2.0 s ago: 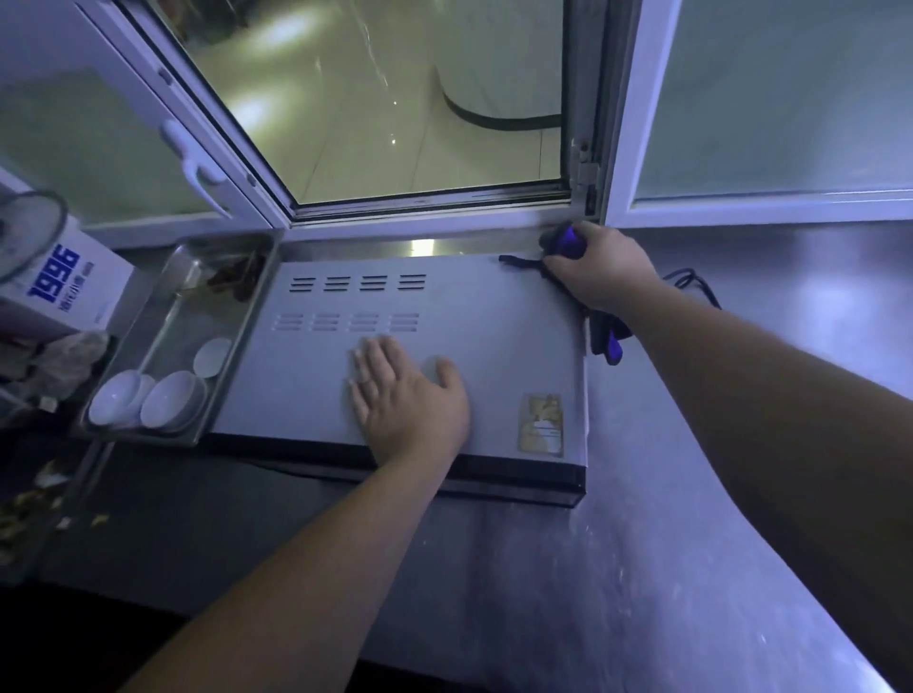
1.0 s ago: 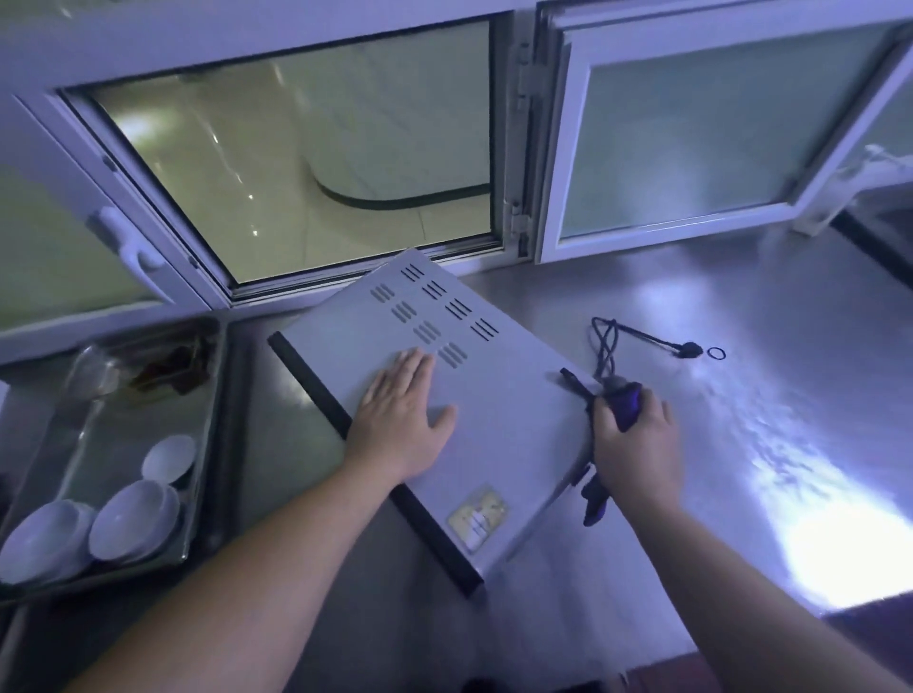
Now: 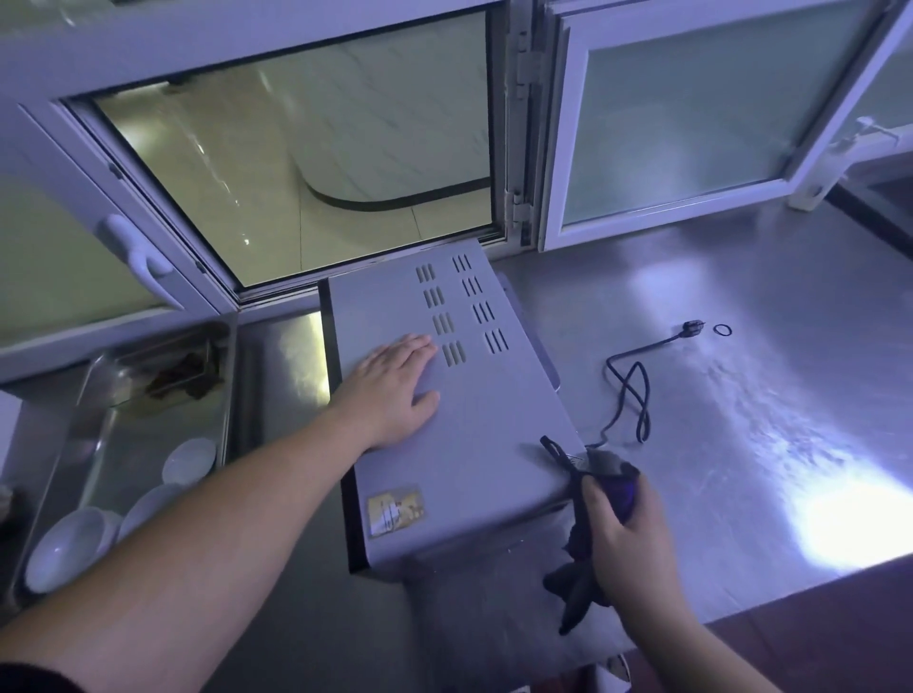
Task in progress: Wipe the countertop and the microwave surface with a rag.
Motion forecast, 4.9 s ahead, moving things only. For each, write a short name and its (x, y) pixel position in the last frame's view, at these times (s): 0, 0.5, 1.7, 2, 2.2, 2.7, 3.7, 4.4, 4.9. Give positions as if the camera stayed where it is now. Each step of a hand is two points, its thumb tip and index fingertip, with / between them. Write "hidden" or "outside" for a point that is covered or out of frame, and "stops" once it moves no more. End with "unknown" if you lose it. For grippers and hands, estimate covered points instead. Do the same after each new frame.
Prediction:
silver microwave oven: (445, 407) (453, 404) (466, 373) stops
dark gray rag with purple patch: (592, 522) (652, 537) (571, 487) (592, 502) (579, 481) (609, 495) (577, 448) (623, 515) (607, 405)
left hand: (434, 386)/(431, 337) (526, 374)/(507, 346) (526, 370)/(504, 335) stops
right hand: (584, 482)/(595, 474) (643, 492)/(635, 483) (557, 451)/(555, 465) (572, 467)/(563, 472) (562, 447)/(554, 456) (599, 464)/(593, 474) (570, 418)/(561, 420) (614, 514)/(608, 504) (618, 407)/(615, 409)

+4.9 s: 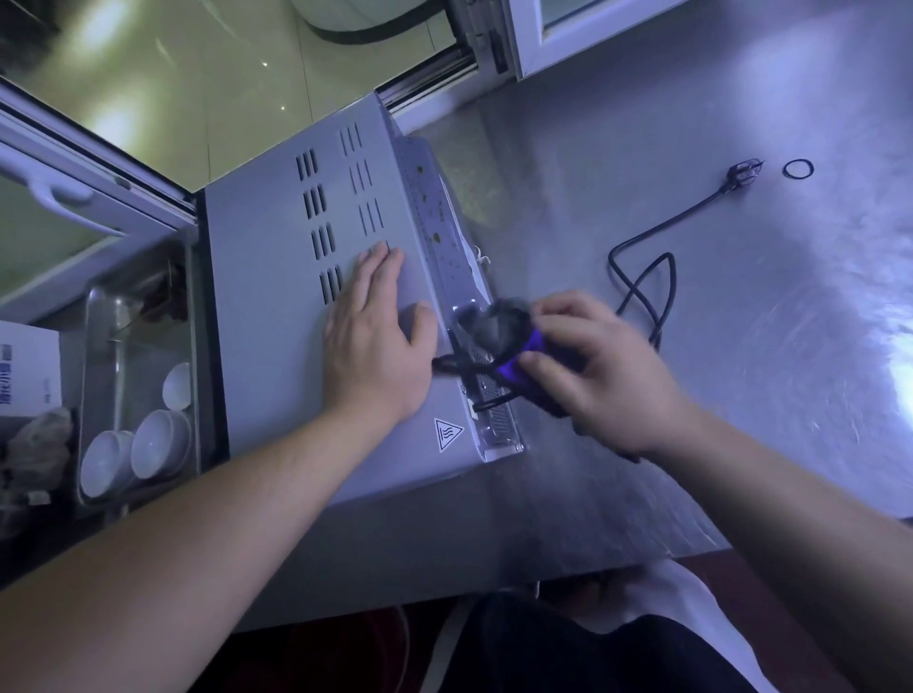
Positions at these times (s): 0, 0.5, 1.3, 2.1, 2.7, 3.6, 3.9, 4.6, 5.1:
dark gray rag with purple patch: (511, 350) (487, 367) (503, 366) (562, 335) (532, 321) (521, 327) (519, 314) (528, 228) (489, 230)
left hand: (412, 302)/(391, 251) (414, 304)/(391, 252) (415, 303)/(390, 251) (412, 305)/(391, 252) (395, 236)/(378, 191) stops
right hand: (525, 353)/(524, 354) (507, 362)/(487, 362) (499, 342)/(501, 357) (547, 303)/(537, 303) (528, 295)/(519, 290) (495, 301)/(496, 313) (492, 275)/(495, 293) (512, 191)/(519, 212) (476, 205)/(472, 220)

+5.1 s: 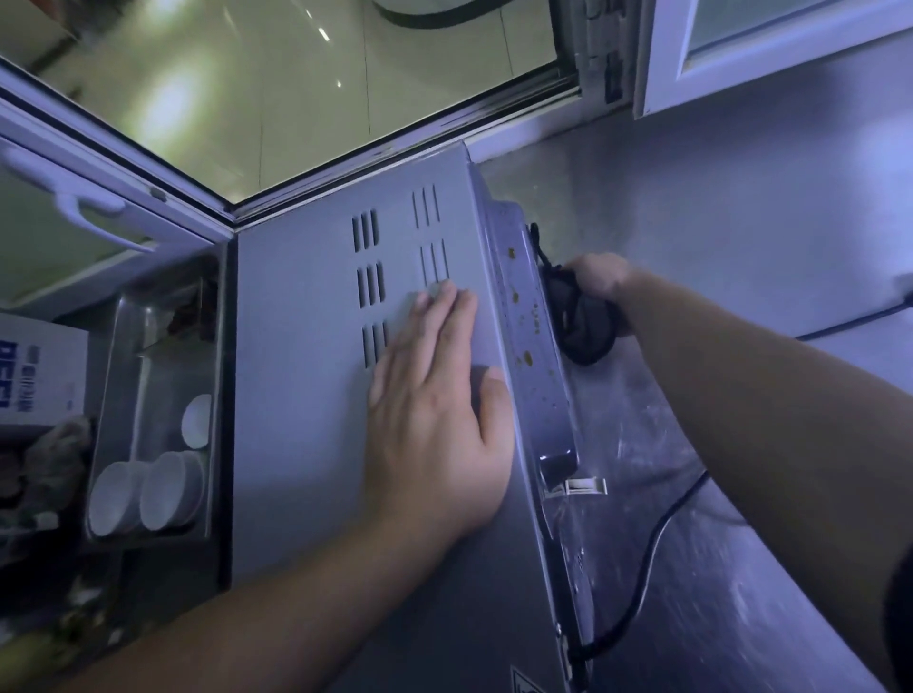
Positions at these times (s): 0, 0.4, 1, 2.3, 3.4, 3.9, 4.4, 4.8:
dark gray rag with purple patch: (576, 307) (572, 285) (557, 220) (597, 516) (587, 443) (563, 337) (581, 401) (526, 265)
left hand: (482, 371)/(459, 295) (482, 371)/(459, 295) (485, 373)/(459, 295) (463, 373)/(455, 291) stops
right hand: (564, 276)/(555, 291) (550, 251)/(553, 265) (531, 172)/(536, 194) (632, 525)/(595, 506) (595, 405)/(576, 412) (577, 321)/(556, 346) (581, 366)/(557, 368) (535, 251)/(519, 239)

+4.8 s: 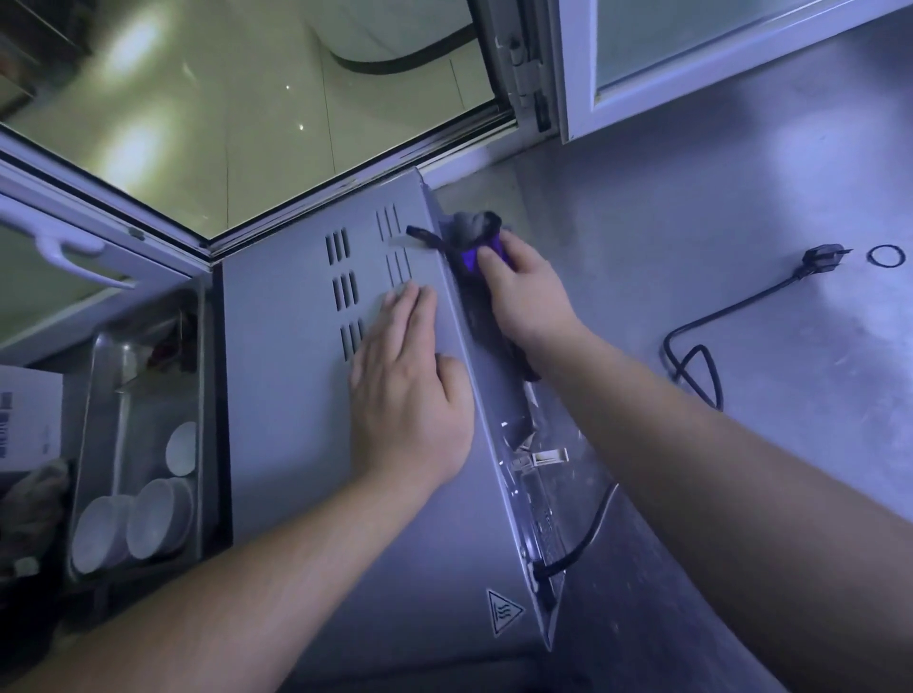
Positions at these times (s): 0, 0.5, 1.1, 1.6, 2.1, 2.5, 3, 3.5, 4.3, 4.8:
silver microwave oven: (374, 429) (374, 429) (374, 429) (374, 429) (374, 429) (374, 429) (367, 438) (366, 463) (346, 448) (379, 449)
dark gray rag with purple patch: (476, 264) (500, 269) (535, 366) (498, 349) (490, 247) (523, 326) (532, 395) (523, 404) (513, 402) (489, 262)
left hand: (432, 355)/(419, 290) (435, 354)/(420, 289) (432, 354)/(420, 291) (431, 355)/(421, 295) (434, 356)/(419, 294) (431, 354)/(419, 290) (436, 357)/(424, 294) (401, 358)/(420, 322) (297, 399)/(297, 337) (313, 453)/(285, 403)
right hand: (482, 251)/(470, 244) (502, 242)/(489, 260) (537, 341)/(523, 359) (508, 341)/(494, 339) (484, 217)/(472, 242) (524, 308)/(507, 328) (535, 379)/(530, 393) (518, 428)/(547, 399) (509, 445)/(541, 390) (511, 294)/(502, 243)

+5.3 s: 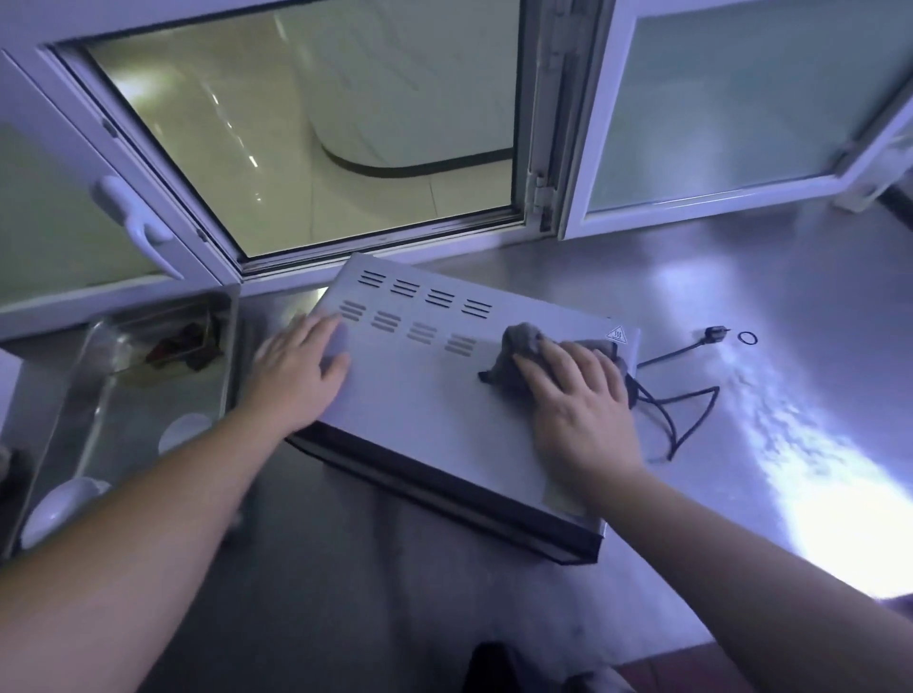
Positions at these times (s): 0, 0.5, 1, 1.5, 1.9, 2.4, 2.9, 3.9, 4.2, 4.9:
silver microwave oven: (456, 400) (464, 400) (479, 389) (474, 392) (492, 381) stops
dark gray rag with purple patch: (539, 364) (540, 336) (538, 315) (526, 326) (385, 422) (211, 508) (199, 556) (292, 442) (291, 367) (299, 439)
left hand: (345, 357)/(335, 320) (336, 393)/(314, 355) (355, 431)/(314, 397) (353, 425)/(313, 389) (295, 442)/(306, 412) (172, 465)/(216, 452) (166, 502)/(195, 490) (270, 406)/(284, 406) (270, 336)/(288, 342) (277, 420)/(284, 394)
right hand: (549, 398)/(528, 355) (547, 366)/(529, 332) (549, 333)/(531, 310) (548, 343)/(527, 314) (377, 377)/(367, 360) (229, 457)/(221, 462) (304, 383)/(313, 364) (327, 364)/(338, 324) stops

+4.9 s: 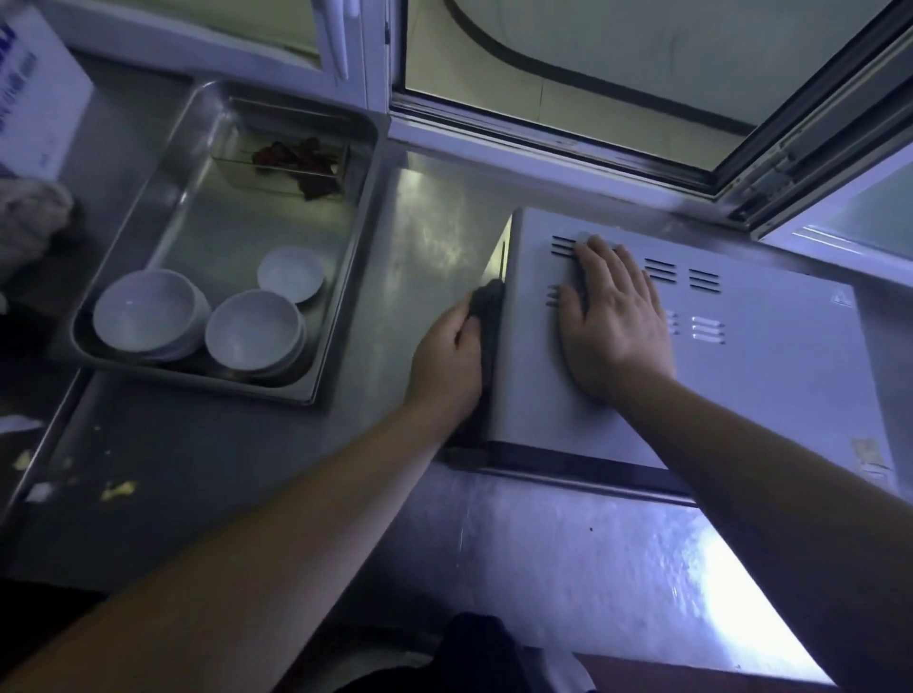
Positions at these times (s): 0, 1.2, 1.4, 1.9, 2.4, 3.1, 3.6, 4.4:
dark gray rag with purple patch: (485, 350) (482, 288) (480, 302) (462, 433) (472, 364) (465, 316) (453, 398) (459, 458)
left hand: (472, 319)/(481, 291) (482, 254)/(485, 237) (476, 275)/(478, 262) (455, 414)/(455, 383) (464, 345)/(466, 319) (459, 309)/(464, 295) (446, 390)/(453, 375) (451, 437)/(454, 411)

